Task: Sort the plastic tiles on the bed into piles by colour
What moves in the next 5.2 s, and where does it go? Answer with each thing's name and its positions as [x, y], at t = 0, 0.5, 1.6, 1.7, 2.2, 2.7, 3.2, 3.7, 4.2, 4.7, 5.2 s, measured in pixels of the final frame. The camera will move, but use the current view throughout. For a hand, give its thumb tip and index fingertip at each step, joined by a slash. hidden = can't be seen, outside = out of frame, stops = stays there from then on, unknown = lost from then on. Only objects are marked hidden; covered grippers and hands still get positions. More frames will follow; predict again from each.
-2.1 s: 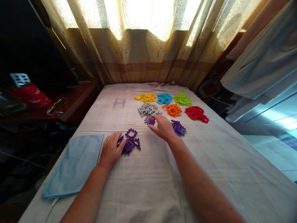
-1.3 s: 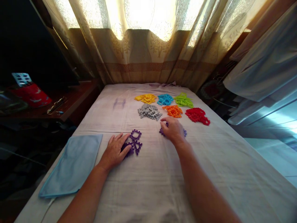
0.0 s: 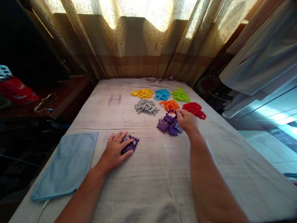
purple open frame tile: [172, 115] [174, 120] hidden hidden hidden hidden hidden hidden hidden hidden hidden
purple triangle tile: [135, 142] [135, 142] [169, 116] [171, 117] hidden hidden hidden hidden hidden hidden hidden
purple lattice tile: hidden [126, 143] [126, 143] [126, 143] [126, 143] [125, 143] [130, 137] [172, 119] [170, 122] stops
solid purple square tile: hidden hidden hidden hidden hidden hidden [126, 147] [126, 147] [126, 147] [130, 145] [139, 134]
left hand: [130, 151]/[133, 141] [129, 150]/[124, 133] [129, 147]/[124, 134] [130, 146]/[124, 134] [116, 138]/[116, 132] [118, 139]/[119, 133] [119, 139]/[119, 133] [119, 139]/[119, 136] [121, 140]/[119, 138] stops
right hand: [177, 113]/[175, 115] [181, 117]/[180, 116] [170, 118]/[168, 118] [176, 118]/[174, 117] [170, 117]/[170, 116] [129, 150]/[126, 140] [133, 136]/[135, 139] [177, 114]/[175, 116] [170, 115]/[168, 116] [129, 151]/[132, 140] [142, 135]/[141, 137]

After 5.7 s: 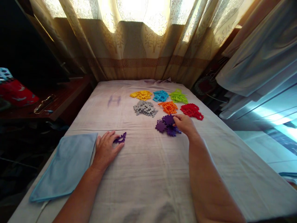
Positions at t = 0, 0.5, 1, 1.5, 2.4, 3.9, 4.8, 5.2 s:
purple cut-out tile: [121, 139] [126, 140] [130, 135] [171, 118] hidden hidden hidden hidden
left hand: [121, 142]/[119, 137] [126, 142]/[125, 139] [124, 141]/[126, 137] [124, 142]/[126, 136] [124, 142]/[125, 137] [121, 132]/[120, 128] [130, 104]/[128, 100] [145, 91]/[141, 89]
right hand: [174, 117]/[170, 117] [163, 119]/[161, 118] [134, 135]/[132, 133] [170, 116]/[169, 115] [169, 126]/[172, 123] [207, 108]/[202, 109] [173, 88]/[174, 87] [169, 92]/[171, 92]

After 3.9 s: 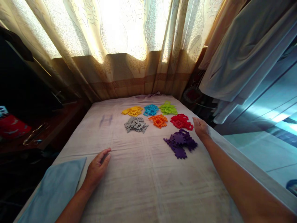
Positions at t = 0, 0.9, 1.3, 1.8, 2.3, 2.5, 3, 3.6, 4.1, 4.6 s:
heap of multicoloured tiles: hidden [147, 121] [147, 122] [142, 121] [141, 125] [141, 126] [131, 124] [134, 126] [133, 127] [128, 130]
left hand: [109, 155]/[110, 150] [121, 122]/[119, 119] [135, 108]/[132, 106] [126, 120]/[127, 118] [128, 112]/[124, 110] [131, 115]/[128, 112] [115, 126]/[112, 123] [127, 148]/[121, 134] [115, 138]/[110, 130] [115, 137]/[108, 128]
right hand: [194, 119]/[190, 119] [161, 102]/[162, 101] [159, 106]/[161, 105] [133, 117]/[134, 114] [153, 102]/[158, 102] [140, 106]/[143, 105] [130, 121]/[127, 115] [147, 127]/[151, 122] [158, 109]/[160, 108] [129, 117]/[129, 117]

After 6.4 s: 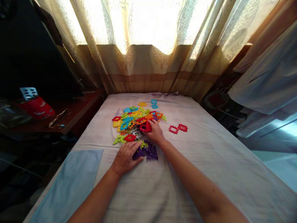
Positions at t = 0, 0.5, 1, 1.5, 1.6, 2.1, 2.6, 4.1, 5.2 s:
orange open frame tile: hidden hidden hidden hidden hidden [148, 145] [149, 145] [183, 137] [183, 138]
heap of multicoloured tiles: [137, 129] [138, 127] [135, 131] [130, 127] [130, 128] [136, 129] stops
left hand: [142, 157]/[141, 142] [133, 144]/[132, 134] [132, 141]/[121, 130] [121, 135]/[113, 128] [122, 132]/[114, 127] [138, 163]/[134, 145] [120, 146]/[119, 138] [132, 151]/[133, 146] [126, 148]/[129, 145]
right hand: [142, 132]/[147, 121] [183, 125]/[188, 123] [137, 119]/[142, 113] [130, 150]/[130, 135] [135, 161]/[133, 142] [159, 137]/[156, 131] [149, 151]/[149, 142] [181, 139]/[182, 134] [135, 163]/[133, 153]

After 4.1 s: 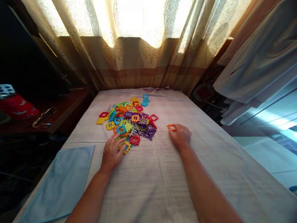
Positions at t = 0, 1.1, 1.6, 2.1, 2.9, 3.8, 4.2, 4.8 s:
orange window tile: [135, 118] [135, 118] [135, 118] [135, 118] [148, 117] [170, 124] stops
heap of multicoloured tiles: [128, 122] [128, 122] [128, 122] [128, 122] [128, 122] [130, 128] stops
left hand: [124, 144]/[124, 139] [118, 142]/[121, 139] [120, 144]/[121, 138] [117, 142]/[119, 137] [117, 142]/[119, 137] [140, 105]/[135, 101] [139, 118]/[138, 113] [130, 142]/[129, 130]
right hand: [170, 130]/[171, 125] [127, 155]/[124, 146] [133, 148]/[131, 143] [136, 144]/[134, 142] [149, 120]/[149, 115] [169, 121]/[167, 122] [167, 122]/[164, 123] [150, 129]/[148, 127]

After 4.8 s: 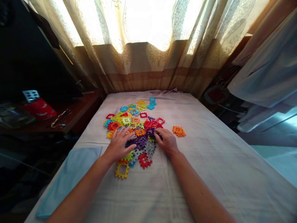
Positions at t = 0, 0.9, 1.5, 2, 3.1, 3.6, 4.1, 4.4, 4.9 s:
orange square tile: [140, 132] [138, 133] [180, 128] [177, 129] [178, 131] [178, 131] hidden hidden hidden
orange cut-out tile: hidden hidden hidden hidden [134, 126] [185, 129] [178, 131] stops
left hand: [135, 146]/[135, 134] [125, 153]/[125, 145] [123, 152]/[125, 145] [123, 152]/[124, 146] [124, 152]/[125, 148] [127, 156]/[128, 150] [128, 154]/[127, 143] [126, 154]/[128, 146] [123, 150]/[125, 144]
right hand: [156, 134]/[154, 131] [137, 135]/[140, 133] [179, 130]/[182, 125] [173, 129]/[175, 124] [139, 126]/[137, 125] [189, 131]/[188, 128] [184, 129]/[180, 125] [146, 125]/[143, 122] [146, 129]/[148, 131]

